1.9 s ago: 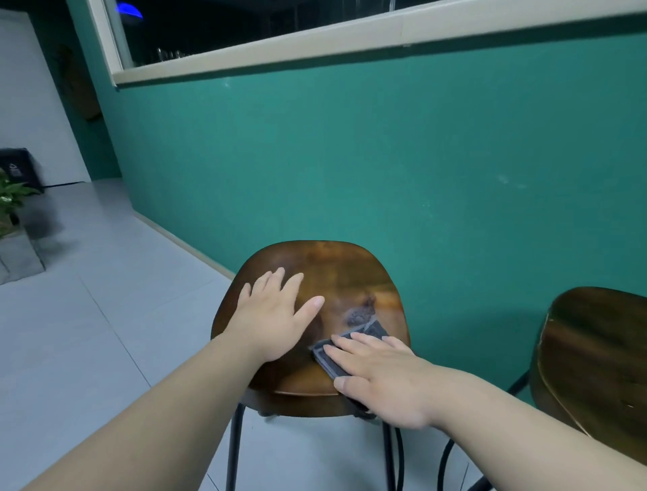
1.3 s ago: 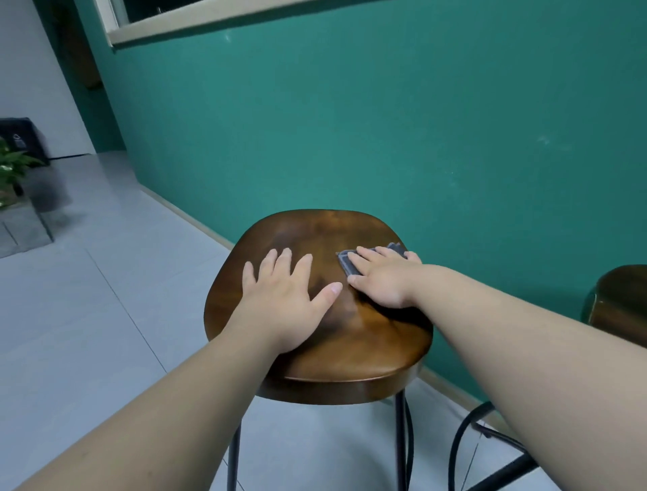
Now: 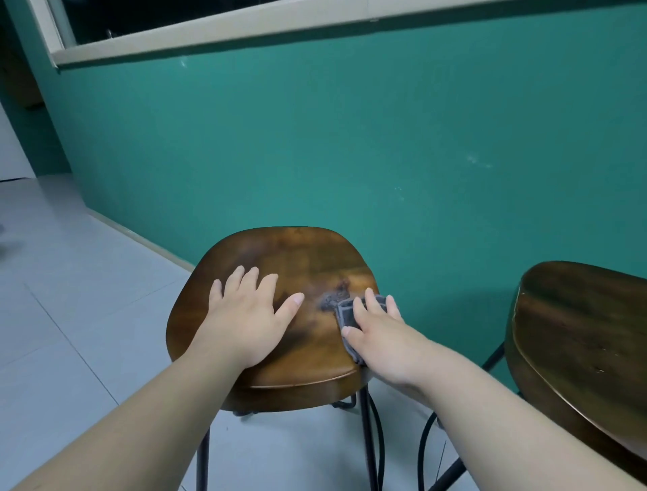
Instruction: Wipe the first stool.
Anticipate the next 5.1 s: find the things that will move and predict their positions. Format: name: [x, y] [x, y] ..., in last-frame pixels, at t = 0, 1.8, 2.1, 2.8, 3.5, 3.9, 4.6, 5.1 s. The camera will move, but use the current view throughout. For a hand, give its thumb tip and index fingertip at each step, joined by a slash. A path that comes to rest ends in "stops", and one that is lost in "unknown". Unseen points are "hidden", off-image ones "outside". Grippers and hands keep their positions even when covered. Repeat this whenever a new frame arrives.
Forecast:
dark gray cleaning cloth: [356, 324] [351, 257] [365, 289] [365, 334] [359, 273] [352, 257] [370, 306] [375, 352]
right hand: [346, 324]/[353, 291] [345, 259]/[351, 267] [357, 277]/[362, 279] [359, 335]/[386, 321] [352, 273]/[351, 273] [348, 262]/[345, 260] [362, 312]/[355, 295] [382, 370]/[384, 307]

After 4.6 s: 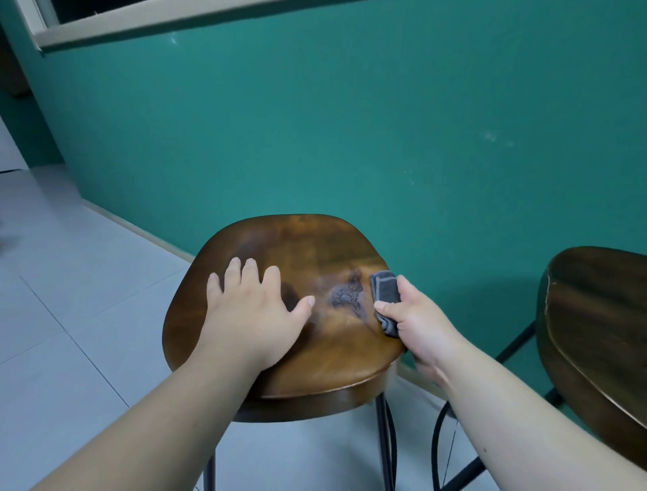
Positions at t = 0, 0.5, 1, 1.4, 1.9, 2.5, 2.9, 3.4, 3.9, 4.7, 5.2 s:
dark gray cleaning cloth: [386, 300] [396, 352] [383, 362] [373, 375] [305, 395] [355, 384] [317, 387] [215, 389] [140, 378] [127, 388] [156, 329]
left hand: [311, 292]/[277, 266] [307, 289]/[271, 268] [309, 289]/[272, 266] [308, 289]/[271, 267] [296, 282]/[264, 267] [194, 247]/[184, 237] [110, 312]/[125, 298] [59, 313]/[93, 309] outside/[69, 310] [32, 327]/[97, 304] [51, 318]/[92, 316]
right hand: [377, 306]/[370, 288] [405, 373]/[405, 302] [379, 388]/[369, 325] [367, 401]/[358, 335] [303, 420]/[310, 359] [344, 410]/[349, 343] [329, 433]/[322, 348] [221, 444]/[234, 356] [139, 394]/[132, 311] [107, 396]/[116, 396] [129, 312]/[154, 323]

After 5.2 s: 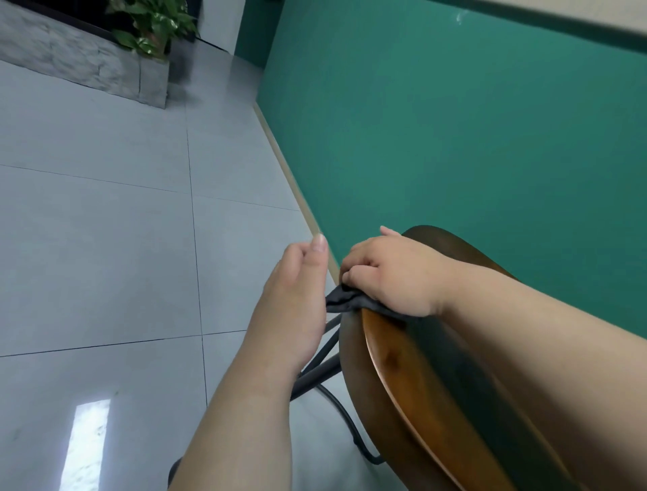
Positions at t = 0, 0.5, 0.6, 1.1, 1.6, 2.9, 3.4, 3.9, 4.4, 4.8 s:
dark gray cleaning cloth: [356, 300] [368, 318] [373, 347] [371, 288] [388, 263] [414, 243] [390, 285] [414, 243] [450, 248] [499, 278]
left hand: [317, 233]/[337, 254] [405, 282]/[348, 210] [412, 292]/[352, 206] [423, 309]/[359, 204] [432, 292]/[365, 198] [482, 316]/[411, 206] [479, 316]/[379, 202] [505, 317]/[403, 205] [479, 308]/[379, 207] [450, 317]/[378, 220]
right hand: [348, 266]/[354, 290] [350, 294]/[353, 308] [344, 309]/[342, 324] [355, 254]/[368, 276] [380, 232]/[384, 256] [410, 220]/[411, 240] [371, 247]/[375, 269] [399, 217]/[414, 243] [445, 220]/[442, 238] [496, 253]/[499, 280]

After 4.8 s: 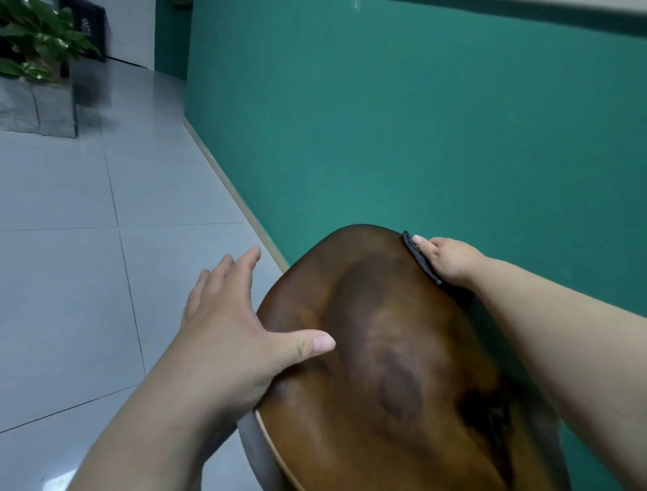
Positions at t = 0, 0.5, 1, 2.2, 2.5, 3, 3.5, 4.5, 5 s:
dark gray cleaning cloth: [425, 259] [485, 315] [490, 333] [419, 261] [454, 288] [497, 367] [504, 421] [465, 311] [444, 277]
left hand: [336, 330]/[256, 230] [404, 346]/[325, 237] [419, 363]/[352, 275] [414, 370]/[366, 284] [405, 366]/[359, 287] [400, 364]/[356, 292] [399, 364]/[356, 295] [396, 363]/[359, 293] [399, 362]/[361, 289]
right hand: [416, 235]/[427, 261] [487, 296]/[499, 313] [498, 316]/[493, 319] [416, 242]/[424, 255] [449, 272]/[466, 278] [503, 346]/[508, 354] [514, 408]/[557, 395] [464, 296]/[496, 286] [440, 265]/[458, 269]

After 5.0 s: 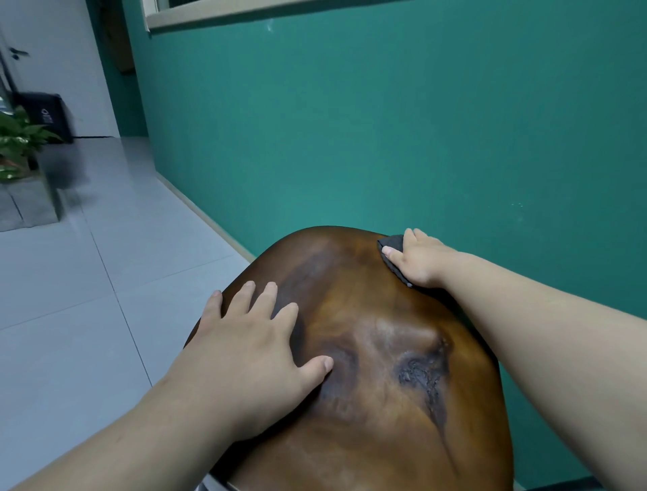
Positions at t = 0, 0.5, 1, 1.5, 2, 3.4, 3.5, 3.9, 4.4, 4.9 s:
dark gray cleaning cloth: [397, 256] [422, 304] [437, 399] [404, 459] [387, 330] [383, 291] [384, 302] [397, 405] [337, 445] [339, 314]
left hand: [330, 349]/[298, 292] [331, 350]/[298, 296] [332, 344]/[298, 297] [311, 317]/[292, 272] [300, 306]/[279, 260] [308, 314]/[278, 267] [308, 311]/[278, 268] [307, 311]/[278, 267] [283, 300]/[263, 255] [282, 295]/[258, 253]
right hand: [386, 246]/[410, 244] [407, 297]/[421, 268] [425, 426]/[435, 344] [378, 489]/[382, 384] [363, 332]/[384, 289] [365, 295]/[386, 264] [366, 312]/[386, 274] [366, 432]/[376, 346] [302, 483]/[324, 377] [315, 316]/[341, 278]

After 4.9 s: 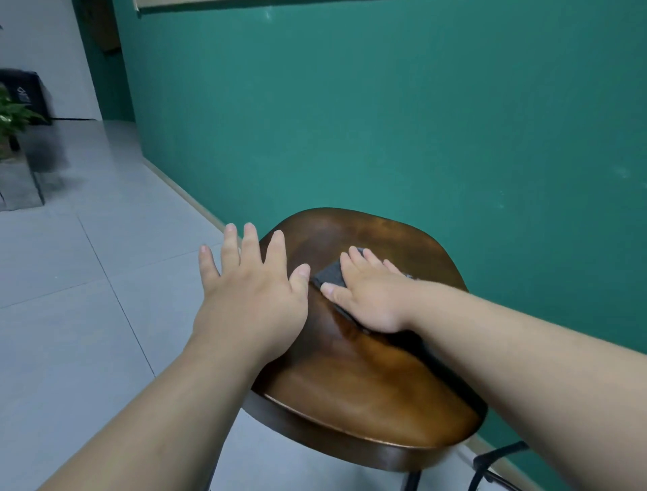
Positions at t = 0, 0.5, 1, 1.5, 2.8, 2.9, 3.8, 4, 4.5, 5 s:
dark gray cleaning cloth: [344, 281] [353, 226] [357, 235] [362, 313] [316, 239] [316, 232] [334, 257] [334, 299] [303, 358] [245, 335]
left hand: [300, 258]/[276, 224] [322, 265]/[282, 224] [322, 269]/[282, 232] [322, 265]/[288, 235] [302, 260]/[274, 223] [305, 262]/[276, 222] [297, 244]/[265, 220] [275, 233]/[249, 215] [91, 229]/[153, 212] [85, 220]/[156, 202]
right hand: [324, 281]/[345, 251] [340, 225]/[362, 216] [342, 240]/[359, 216] [343, 332]/[350, 280] [302, 242]/[320, 217] [304, 233]/[321, 210] [313, 265]/[327, 237] [315, 315]/[322, 269] [278, 383]/[284, 309] [223, 352]/[238, 286]

